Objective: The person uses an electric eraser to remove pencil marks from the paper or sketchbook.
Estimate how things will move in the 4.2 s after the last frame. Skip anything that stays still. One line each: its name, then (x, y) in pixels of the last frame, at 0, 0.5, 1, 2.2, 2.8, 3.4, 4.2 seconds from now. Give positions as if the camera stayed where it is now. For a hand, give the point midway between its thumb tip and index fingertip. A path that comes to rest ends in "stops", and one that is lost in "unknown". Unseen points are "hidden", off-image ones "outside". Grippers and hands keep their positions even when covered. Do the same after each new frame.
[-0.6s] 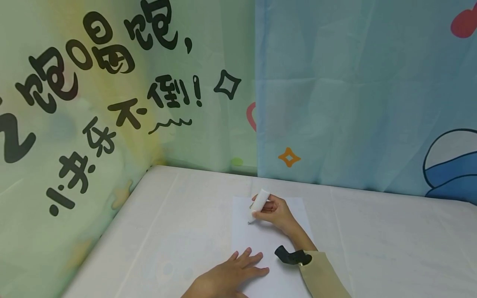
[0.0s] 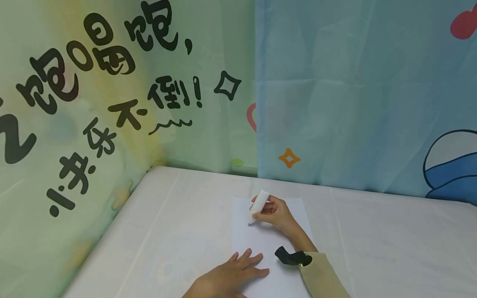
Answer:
white electric eraser: (259, 204) (259, 205) (259, 206) (267, 196) (263, 200) stops
right hand: (268, 204) (268, 205) (268, 205) (277, 196) (273, 198) stops

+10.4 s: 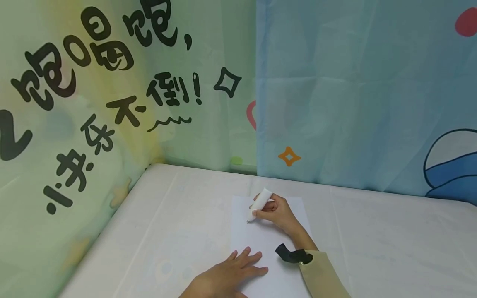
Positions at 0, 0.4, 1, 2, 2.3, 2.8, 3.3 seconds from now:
white electric eraser: (260, 203) (260, 203) (260, 204) (261, 201) (262, 200) (272, 191) hidden
right hand: (269, 203) (269, 204) (269, 204) (270, 202) (271, 200) (282, 188) unknown

